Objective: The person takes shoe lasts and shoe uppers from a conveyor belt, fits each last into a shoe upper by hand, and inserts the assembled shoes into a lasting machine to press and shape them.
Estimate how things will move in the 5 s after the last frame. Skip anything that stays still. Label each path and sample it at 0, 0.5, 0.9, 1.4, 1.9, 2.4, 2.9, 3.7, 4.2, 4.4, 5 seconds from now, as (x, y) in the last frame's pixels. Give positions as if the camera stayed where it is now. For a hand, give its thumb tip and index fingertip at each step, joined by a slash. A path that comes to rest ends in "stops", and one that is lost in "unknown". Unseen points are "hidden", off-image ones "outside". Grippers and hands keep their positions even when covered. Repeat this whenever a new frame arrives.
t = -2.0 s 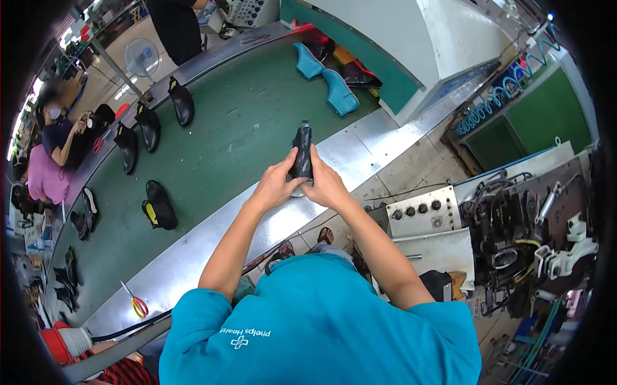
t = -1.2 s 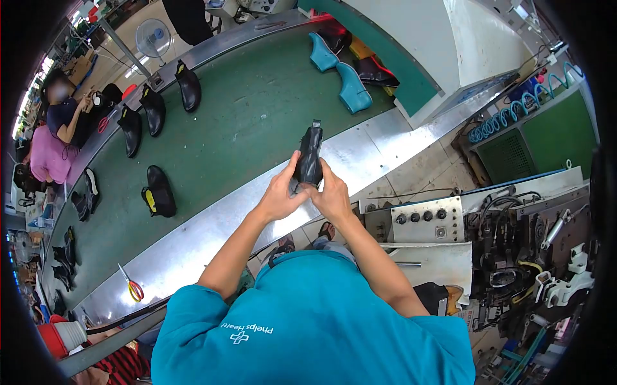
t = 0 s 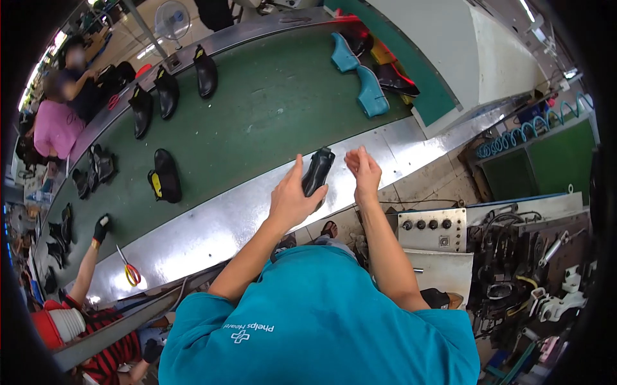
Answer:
black ankle boot on a yellow last: (317, 173) (216, 151) (196, 156) stops
teal shoe last: (371, 92) (371, 92) (371, 92) (364, 93) (341, 127) (306, 161) (321, 187) (333, 185) stops
black leather boot upper: (395, 80) (395, 80) (395, 80) (395, 80) (395, 80) (395, 80) (395, 80) (395, 80) (385, 78) (347, 90) (345, 216)
left hand: (325, 186)/(295, 149) (216, 152)/(196, 149) (230, 186)/(210, 182) (294, 213)/(275, 198) (308, 168)/(291, 163) (277, 112)/(278, 115) (303, 142)/(304, 148) (325, 163)/(315, 163) (324, 162)/(310, 157) (302, 148)/(296, 148) (327, 179)/(327, 179)
right hand: (362, 148)/(351, 152) (345, 198)/(340, 204) (348, 190)/(346, 195) (363, 112)/(386, 95) (357, 127)/(349, 136) (306, 216)/(325, 180) (323, 232)/(338, 213) (375, 177)/(375, 176) (366, 76)/(367, 81) (360, 87)/(365, 96) (377, 231)/(361, 225)

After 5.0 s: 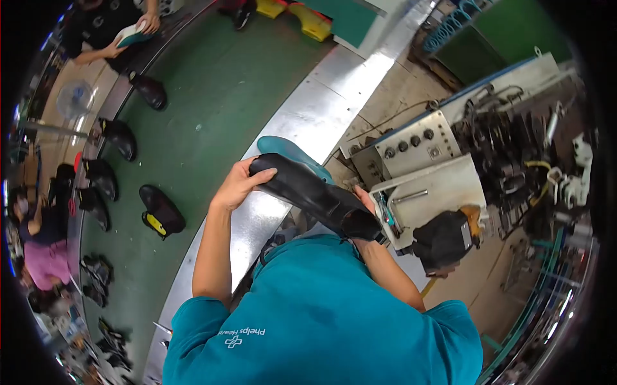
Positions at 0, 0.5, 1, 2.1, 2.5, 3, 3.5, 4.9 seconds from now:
teal shoe last: (294, 157) (308, 168) (312, 172) (295, 160) (371, 210) (427, 309) (447, 308) (502, 214)
black leather boot upper: (313, 195) (302, 164) (297, 159) (310, 168) (373, 193) (448, 263) (467, 262) (508, 194)
left hand: (273, 172)/(275, 169) (274, 142)/(272, 146) (268, 131)/(262, 137) (283, 123)/(291, 128) (369, 128)/(364, 134) (490, 246)/(478, 234) (504, 249)/(496, 237) (528, 183)/(516, 188)
right hand: (357, 187)/(337, 191) (330, 161)/(313, 163) (325, 166)/(322, 169) (366, 220)/(372, 206) (371, 248)/(410, 220) (471, 251)/(464, 250) (486, 259)/(478, 254) (523, 198)/(514, 189)

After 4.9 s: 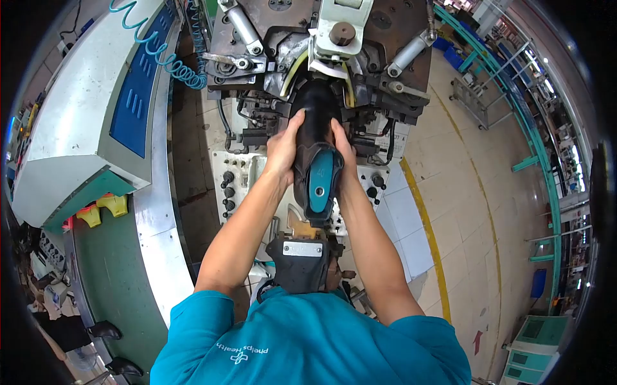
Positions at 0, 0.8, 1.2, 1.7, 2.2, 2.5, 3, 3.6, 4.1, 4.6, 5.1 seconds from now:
teal shoe last: (320, 178) (314, 188) (310, 196) (309, 197) (310, 200) (311, 199) (313, 192) (312, 189) (312, 184) (314, 178) (314, 177)
black leather boot upper: (316, 140) (314, 142) (314, 144) (313, 144) (314, 143) (316, 143) (316, 147) (312, 159) (313, 156) (315, 154) (315, 150)
left hand: (301, 113)/(310, 128) (293, 125)/(306, 138) (286, 139)/(301, 140) (298, 125)/(310, 133) (296, 127)/(309, 137) (295, 125)/(308, 133) (291, 125)/(307, 136) (250, 263)/(259, 271) (247, 292)/(248, 298) (242, 315)/(240, 317) (247, 320)/(240, 319)
right hand: (333, 121)/(319, 124) (337, 134)/(325, 139) (337, 142)/(326, 146) (337, 140)/(322, 143) (339, 140)/(321, 148) (340, 138)/(322, 149) (343, 138)/(324, 150) (327, 166)/(312, 163) (327, 169)/(307, 172) (327, 168)/(307, 167) (327, 168)/(310, 166)

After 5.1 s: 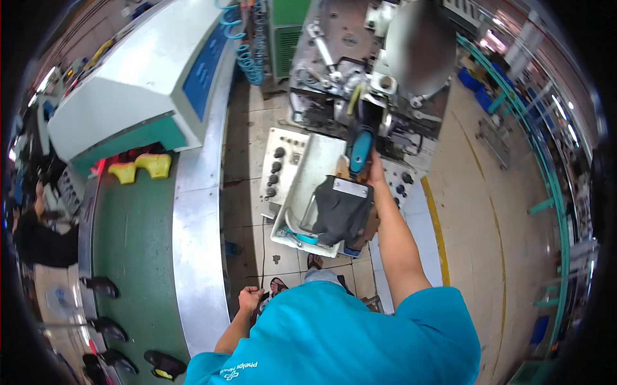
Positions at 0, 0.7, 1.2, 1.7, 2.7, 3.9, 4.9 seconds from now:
teal shoe last: (361, 151) (363, 150) (361, 150) (361, 150) hidden hidden (150, 345)
black leather boot upper: (364, 130) (366, 129) (365, 129) (363, 131) (221, 238) (164, 255) (152, 336)
left hand: (263, 289)/(255, 289) (265, 294)/(258, 294) (268, 289)/(259, 288) (272, 288)/(263, 287) (229, 280)/(199, 246) (174, 275)/(149, 266) (165, 339)/(172, 345)
right hand: (372, 144)/(358, 143) (374, 146)/(361, 143) (372, 143)/(357, 141) (371, 144)/(357, 142) (235, 239)/(223, 249) (179, 269)/(163, 252) (189, 257)/(187, 248)

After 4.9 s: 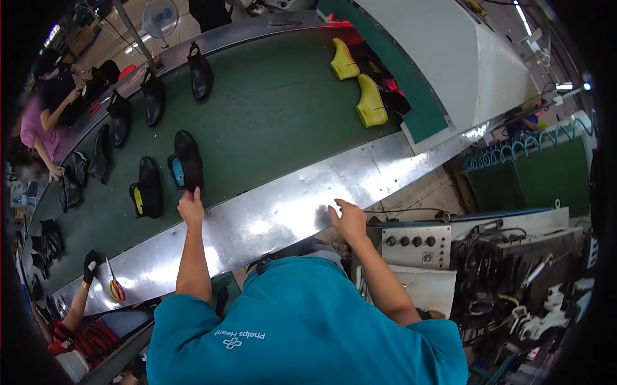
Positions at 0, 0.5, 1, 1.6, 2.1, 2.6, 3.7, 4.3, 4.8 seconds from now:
yellow shoe last: (370, 102) (367, 101) (309, 167) (301, 190) (320, 213) (316, 219) (314, 201) (314, 201) (318, 238)
black leather boot upper: (393, 98) (393, 98) (393, 98) (393, 98) (393, 98) (393, 98) (334, 198) (343, 234) (332, 214)
left hand: (198, 188)/(192, 194) (275, 217)/(257, 208) (264, 155)/(273, 167) (280, 157)/(279, 153) (314, 182)/(307, 183) (314, 184)/(304, 179) (295, 149)/(310, 158) (343, 208)/(339, 205) (324, 181)/(318, 184)
right hand: (331, 209)/(337, 200) (360, 121)/(384, 106) (336, 172)/(321, 177) (310, 231)/(323, 208) (331, 247)/(342, 230) (365, 135)/(368, 131) (384, 218)/(381, 205) (360, 244)/(342, 237) (345, 222)/(334, 220)

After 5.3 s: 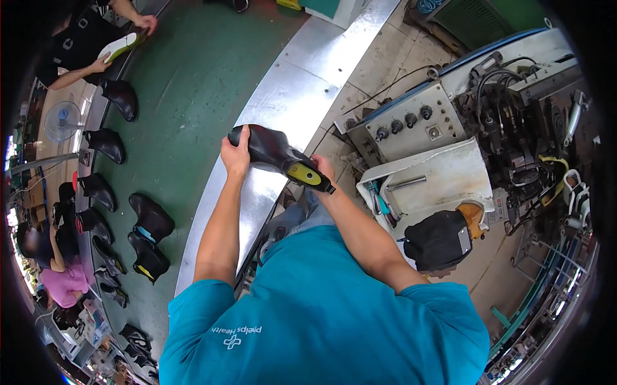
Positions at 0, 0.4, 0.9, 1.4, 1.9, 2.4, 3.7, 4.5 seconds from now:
yellow shoe last: (301, 172) (275, 151) (254, 132) (302, 132) (331, 165) (378, 163) (379, 288) (390, 306)
black leather boot upper: (275, 155) (272, 144) (273, 147) (317, 164) (348, 192) (387, 202) (419, 249) (442, 263)
left hand: (247, 128)/(238, 135) (229, 116)/(238, 123) (237, 120)/(245, 123) (284, 125)/(298, 129) (328, 148)/(344, 156) (388, 163)/(393, 170) (480, 250)/(471, 235) (505, 272)/(494, 258)
right hand: (312, 152)/(309, 158) (332, 132)/(315, 145) (331, 205)/(341, 186) (329, 248)/(371, 217) (363, 257)/(403, 236) (401, 289)/(452, 270) (449, 277)/(456, 262) (471, 281)/(464, 270)

